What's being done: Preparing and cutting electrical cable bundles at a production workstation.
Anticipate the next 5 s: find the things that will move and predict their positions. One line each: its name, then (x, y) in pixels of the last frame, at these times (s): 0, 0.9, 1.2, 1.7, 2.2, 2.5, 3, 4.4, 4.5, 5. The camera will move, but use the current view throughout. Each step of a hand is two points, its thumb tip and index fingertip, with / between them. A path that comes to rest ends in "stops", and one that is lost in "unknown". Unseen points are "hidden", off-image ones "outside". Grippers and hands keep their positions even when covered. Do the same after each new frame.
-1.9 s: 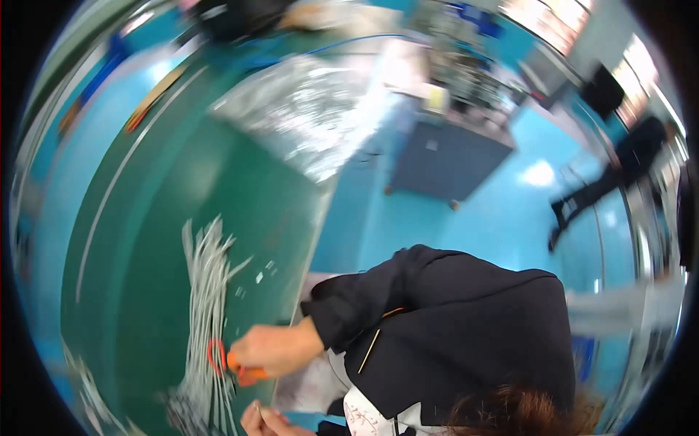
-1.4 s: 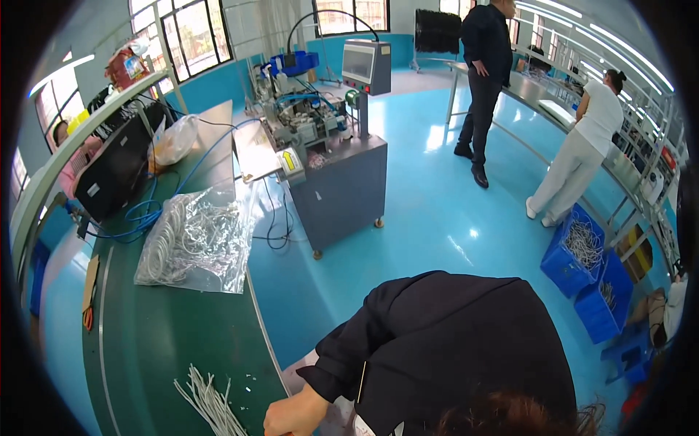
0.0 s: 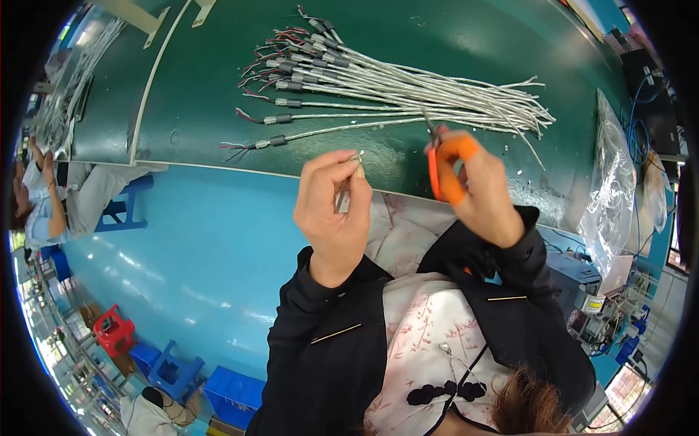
orange-handled scissors: (439, 159) (403, 198) (402, 198) (399, 198) (398, 200) (427, 125) stops
grey cable with connector: (352, 169) (385, 152) (380, 154) (379, 157) (377, 158) (387, 157) (407, 169) (404, 168) (392, 167) (400, 175)
left hand: (359, 172)/(355, 163) (377, 165)/(387, 153) (372, 167)/(383, 157) (371, 172)/(379, 158) (377, 171)/(375, 160) (381, 173)/(385, 163) (393, 183)/(405, 174) (393, 179)/(402, 172) (390, 181)/(394, 171) (395, 189)/(396, 180)
right hand: (441, 165)/(445, 153) (414, 202)/(408, 176) (409, 203)/(403, 181) (407, 200)/(399, 183) (406, 206)/(411, 179) (457, 134)/(460, 111) (425, 177)/(418, 161) (465, 124)/(453, 129) (461, 119)/(447, 115) (404, 193)/(390, 158)

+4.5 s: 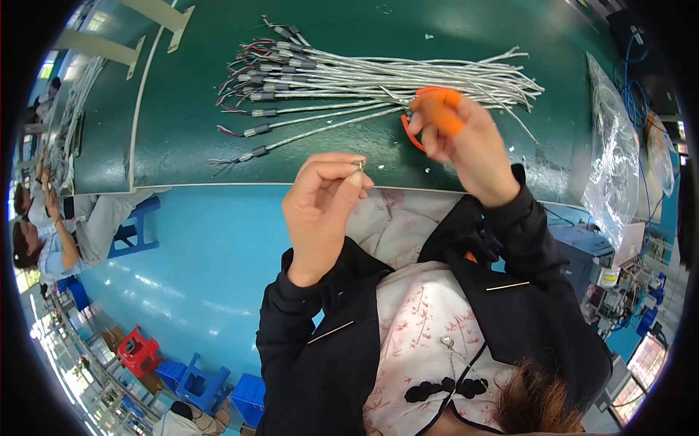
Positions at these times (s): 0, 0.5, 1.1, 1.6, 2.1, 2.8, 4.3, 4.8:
grey cable with connector: (359, 168) (362, 177) (370, 196) (368, 206) (360, 212) (332, 243) (344, 245) (337, 257)
left hand: (360, 182)/(361, 172) (357, 193)/(356, 183) (359, 219)/(351, 196) (364, 219)/(357, 205) (353, 222)/(343, 213) (321, 253)/(322, 247) (315, 253)/(315, 248) (316, 261)/(316, 254)
right hand: (429, 107)/(414, 104) (369, 195)/(352, 160) (386, 209)/(381, 190) (379, 225)/(383, 207) (375, 212)/(383, 205) (361, 239)/(349, 232) (350, 252)/(343, 244) (345, 260)/(339, 251)

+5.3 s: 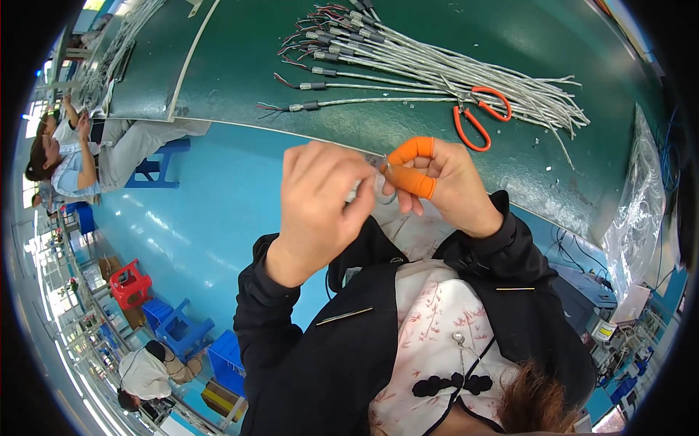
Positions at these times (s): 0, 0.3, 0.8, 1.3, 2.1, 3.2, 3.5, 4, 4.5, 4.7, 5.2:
grey cable with connector: (383, 180) (377, 165) (375, 166) (355, 173) (304, 209) (350, 229) (353, 179) (367, 174) (371, 195) (374, 128) (468, 33)
left hand: (362, 181)/(367, 173) (368, 178)/(367, 162) (368, 172)/(367, 161) (338, 163)/(338, 157) (274, 252)/(274, 252) (332, 207)/(332, 198) (337, 190)/(345, 178) (368, 172)/(364, 150) (367, 154)/(379, 134) (404, 138)/(408, 111) outside
right hand: (390, 177)/(385, 168) (385, 173)/(391, 158) (381, 178)/(387, 165) (369, 186)/(369, 167) (315, 240)/(309, 234) (347, 207)/(337, 214) (370, 187)/(360, 195) (397, 167)/(389, 161) (400, 147)/(386, 155) (452, 94)/(431, 102) (603, 49)/(592, 35)

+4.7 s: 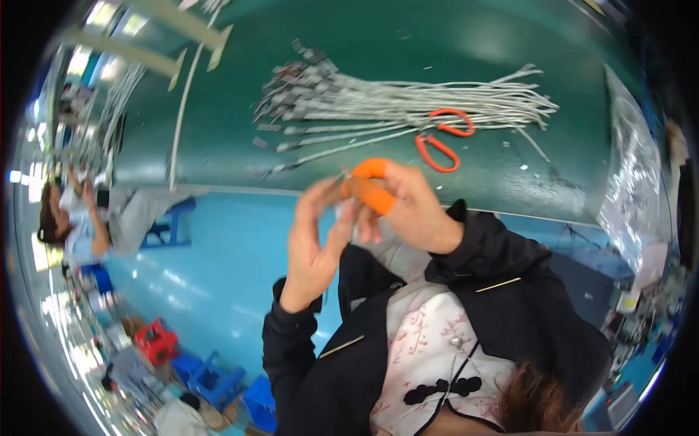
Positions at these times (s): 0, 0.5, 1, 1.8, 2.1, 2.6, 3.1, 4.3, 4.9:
grey cable with connector: (347, 185) (415, 67) (435, 5) stops
grey cable with connector: hidden hidden hidden (536, 75) (561, 80) (529, 107) (367, 214) (307, 284) (308, 284)
left hand: (342, 219)/(342, 196) (270, 97)/(270, 94) (437, 62)/(437, 56) (493, 36)/(490, 34) (519, 27)/(516, 24) (432, 115)/(422, 132) (339, 234)/(335, 219) (293, 266)/(291, 258) (294, 268)/(292, 266)
right hand: (362, 183)/(351, 191) (526, 49)/(511, 38) (512, 114)/(514, 101) (504, 129)/(509, 117) (516, 130)/(516, 112) (550, 101)/(525, 86) (413, 205)/(397, 208) (318, 265)/(317, 257) (318, 266)/(317, 259)

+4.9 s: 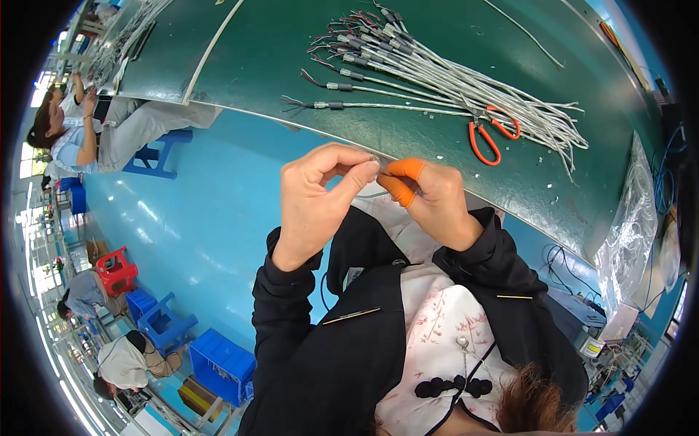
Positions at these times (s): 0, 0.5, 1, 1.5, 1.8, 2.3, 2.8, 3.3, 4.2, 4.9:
orange-handled scissors: (485, 124) (485, 124) (485, 124) (485, 124) (485, 124) (485, 124) (485, 124) (479, 123) (487, 158) (446, 178)
grey cable with connector: (371, 196) (368, 195) (383, 191) (377, 228) (377, 221) (376, 216) (391, 209) (402, 125) (402, 131) (447, 125)
left hand: (370, 167)/(366, 164) (361, 176)/(357, 173) (382, 172)/(379, 164) (364, 163)/(361, 160) (374, 159)/(371, 145) (340, 123)/(341, 116) (400, 147)/(412, 144) (400, 130)/(414, 127) (397, 137)/(400, 130) (447, 130)/(445, 123)
right hand: (386, 180)/(388, 171) (390, 180)/(389, 171) (397, 179)/(395, 171) (402, 176)/(393, 187) (398, 178)/(390, 185) (404, 171)/(393, 180) (412, 160)/(397, 168) (489, 125)/(497, 115) (484, 163)/(482, 148) (465, 173)/(479, 146)

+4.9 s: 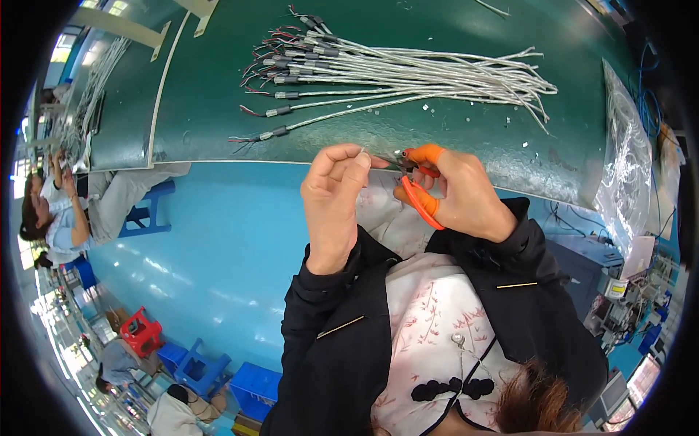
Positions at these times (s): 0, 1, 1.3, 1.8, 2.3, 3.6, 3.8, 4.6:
orange-handled scissors: (413, 177) (430, 160) (432, 156) (442, 145) (437, 144) (410, 161) (407, 165) (403, 169)
grey cable with connector: (364, 153) (408, 139) (416, 137) (423, 129) (417, 129) (381, 151) (375, 155) (369, 160)
left hand: (364, 159)/(362, 150) (406, 149)/(402, 138) (411, 144)/(410, 136) (420, 136)/(419, 126) (413, 135)/(413, 126) (379, 155)/(382, 148) (374, 158)/(379, 152) (368, 161)/(377, 160)
right hand: (403, 194)/(413, 158) (437, 168)/(447, 149) (442, 169)/(449, 143) (453, 152)/(465, 139) (448, 151)/(458, 136) (417, 169)/(416, 142) (412, 176)/(412, 148) (406, 179)/(408, 150)

